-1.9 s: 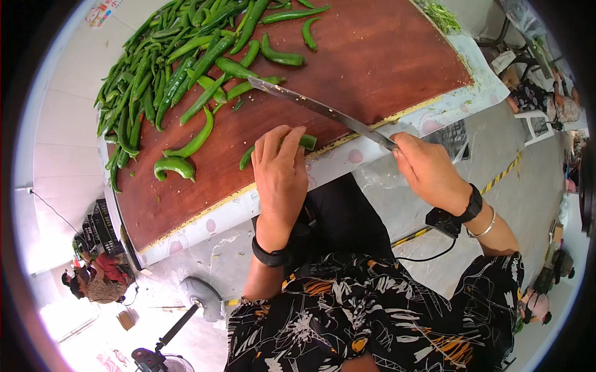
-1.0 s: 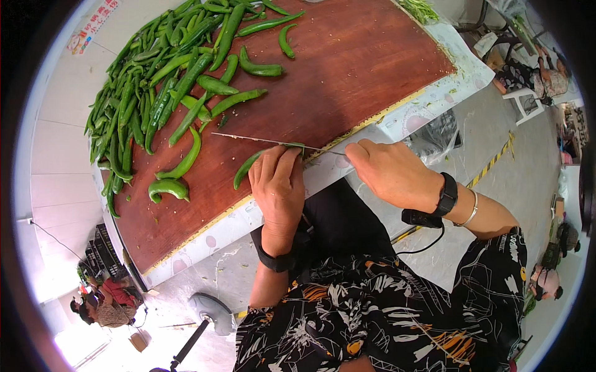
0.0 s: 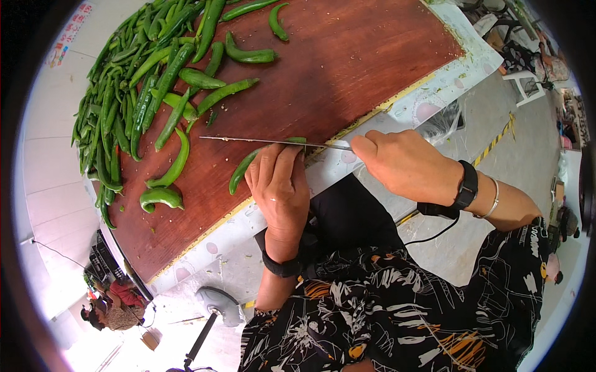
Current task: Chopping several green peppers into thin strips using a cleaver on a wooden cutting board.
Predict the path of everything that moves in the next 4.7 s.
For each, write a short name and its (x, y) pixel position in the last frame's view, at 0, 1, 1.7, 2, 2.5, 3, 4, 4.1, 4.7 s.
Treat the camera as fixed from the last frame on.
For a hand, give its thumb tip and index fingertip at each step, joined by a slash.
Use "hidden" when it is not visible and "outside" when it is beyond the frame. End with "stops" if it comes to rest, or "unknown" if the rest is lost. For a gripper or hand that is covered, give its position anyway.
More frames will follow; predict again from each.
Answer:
steel cleaver: (281, 142) (277, 140) (263, 136) (277, 139) (258, 135) (255, 138) (258, 117) (264, 111) (275, 117)
long green pepper: (263, 154) (259, 154) (258, 154) (261, 152) (257, 155) (256, 155) (254, 155) (254, 154) (287, 138)
left hand: (298, 157)/(296, 147) (294, 154)/(293, 147) (292, 156)/(293, 148) (294, 155)/(294, 147) (294, 155)/(293, 147) (293, 156)/(293, 148) (293, 153)/(294, 145) (293, 153)/(294, 145) (286, 150)/(285, 138)
right hand: (372, 161)/(369, 150) (368, 162)/(371, 153) (352, 151)/(352, 144) (364, 161)/(364, 152) (346, 152)/(348, 145) (340, 156)/(341, 150) (335, 143)/(340, 137) (339, 139)/(345, 132) (357, 142)/(363, 137)

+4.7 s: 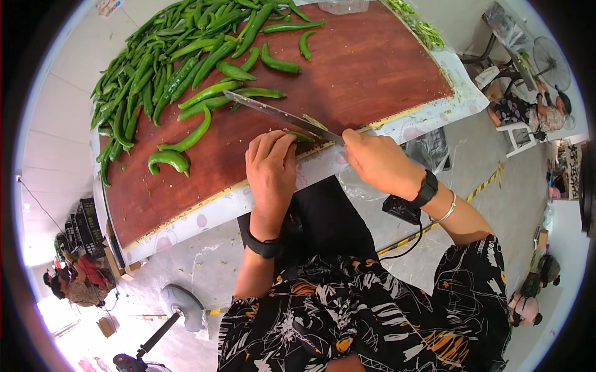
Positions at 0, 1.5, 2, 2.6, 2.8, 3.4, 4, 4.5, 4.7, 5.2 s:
steel cleaver: (289, 118) (284, 127) (283, 127) (280, 121) (281, 129) (271, 127) (304, 96) (283, 125) stops
right hand: (351, 152)/(356, 148) (348, 156)/(353, 152) (346, 159)/(352, 152) (341, 151)/(349, 145) (345, 156)/(352, 150) (334, 151)/(337, 144) (361, 132)/(367, 129) (345, 153)/(353, 147) (345, 159)/(353, 151) (352, 156)/(356, 150)

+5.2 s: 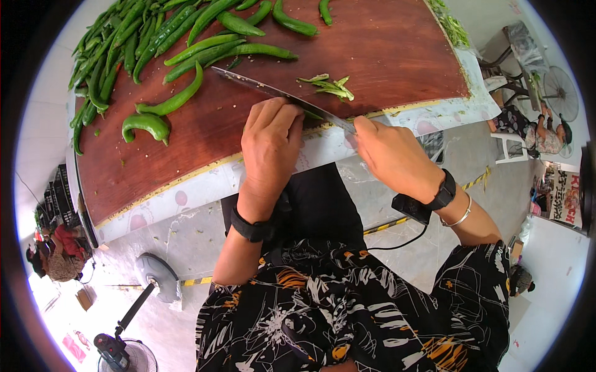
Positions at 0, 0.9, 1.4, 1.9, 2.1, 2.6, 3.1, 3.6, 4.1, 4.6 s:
steel cleaver: (287, 98) (282, 97) (297, 104) (311, 109) (307, 106) (335, 94) (367, 89) (331, 72) (288, 104) (292, 106)
long green pepper: (307, 113) (304, 116) (302, 118) (302, 115) (301, 112) (297, 106) (304, 125) (293, 116) (298, 120) (300, 122)
pile of thin green pepper strips: (330, 86) (330, 86) (330, 86) (330, 86) (330, 86) (335, 85) (342, 87) stops
right hand: (360, 142)/(366, 137) (350, 141)/(356, 136) (364, 150)/(368, 146) (373, 152)/(379, 146) (369, 150)/(378, 144) (389, 146)/(397, 142) (403, 144)/(408, 146) (380, 131)/(389, 130) (361, 143)/(370, 138) (363, 150)/(372, 145)

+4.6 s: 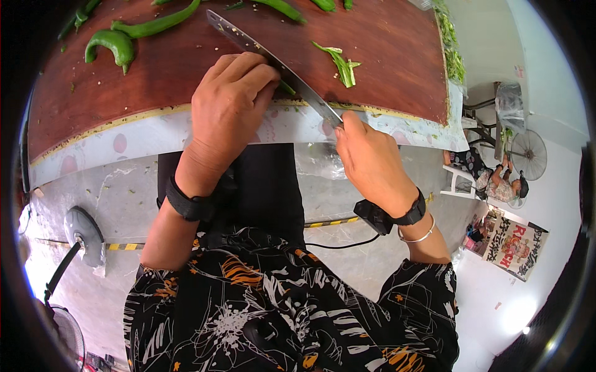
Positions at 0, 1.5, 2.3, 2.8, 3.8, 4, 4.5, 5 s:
steel cleaver: (277, 68) (289, 82) (272, 70) (284, 67) (276, 52) (271, 66) (258, 55) (265, 67)
long green pepper: (283, 86) (267, 79) (258, 67) (275, 81) stops
left hand: (269, 84)/(273, 75) (259, 81)/(264, 71) (250, 79)/(253, 72) (263, 80)/(265, 76) (264, 83)/(269, 75) stops
right hand: (337, 137)/(348, 134) (345, 147)/(355, 146) (330, 133)/(341, 131) (343, 135)/(352, 133) (334, 122)/(344, 120) (336, 132)/(347, 130) (322, 117)/(331, 112) (327, 130)/(337, 128)

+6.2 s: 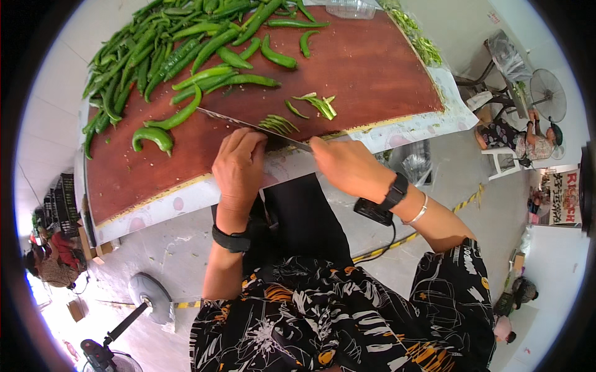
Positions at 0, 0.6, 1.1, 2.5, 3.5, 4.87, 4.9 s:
steel cleaver: (259, 130) (332, 109) (291, 107) (274, 108) (277, 103) (276, 122) (273, 121)
long green pepper: (268, 142) (285, 134) (279, 127) (284, 129) (283, 129) (275, 133) (274, 133)
left hand: (260, 143)/(260, 137) (277, 133)/(278, 129) (270, 131)/(270, 122) (276, 131)/(277, 129) (276, 134)/(277, 130) (270, 136)/(272, 132) (270, 136)/(272, 131)
right hand: (319, 159)/(325, 153) (373, 154)/(379, 153) (346, 150)/(355, 148) (329, 145)/(337, 141) (333, 140)/(342, 138) (330, 154)/(341, 150) (329, 154)/(339, 150)

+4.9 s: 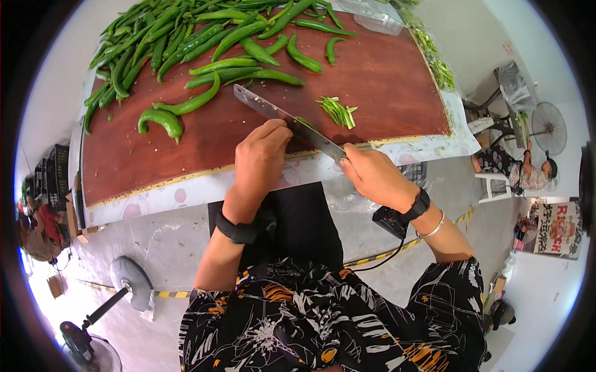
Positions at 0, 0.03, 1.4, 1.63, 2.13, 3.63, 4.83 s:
steel cleaver: (292, 124) (290, 122) (328, 124) (312, 123) (296, 131) (301, 150) (363, 118)
pile of thin green pepper strips: (337, 112) (337, 112) (342, 111) (337, 112) (337, 112) (337, 112) (370, 105)
left hand: (286, 138)/(290, 134) (286, 137)/(290, 133) (279, 126)/(281, 121) (279, 127)/(282, 123) (277, 131)/(279, 130) (238, 129)/(240, 121) (249, 115)/(252, 96)
right hand: (342, 163)/(353, 161) (341, 163)/(351, 161) (365, 173)/(371, 173) (357, 172)/(363, 171) (346, 175)/(351, 170) (347, 198)/(354, 197) (384, 172)/(385, 180)

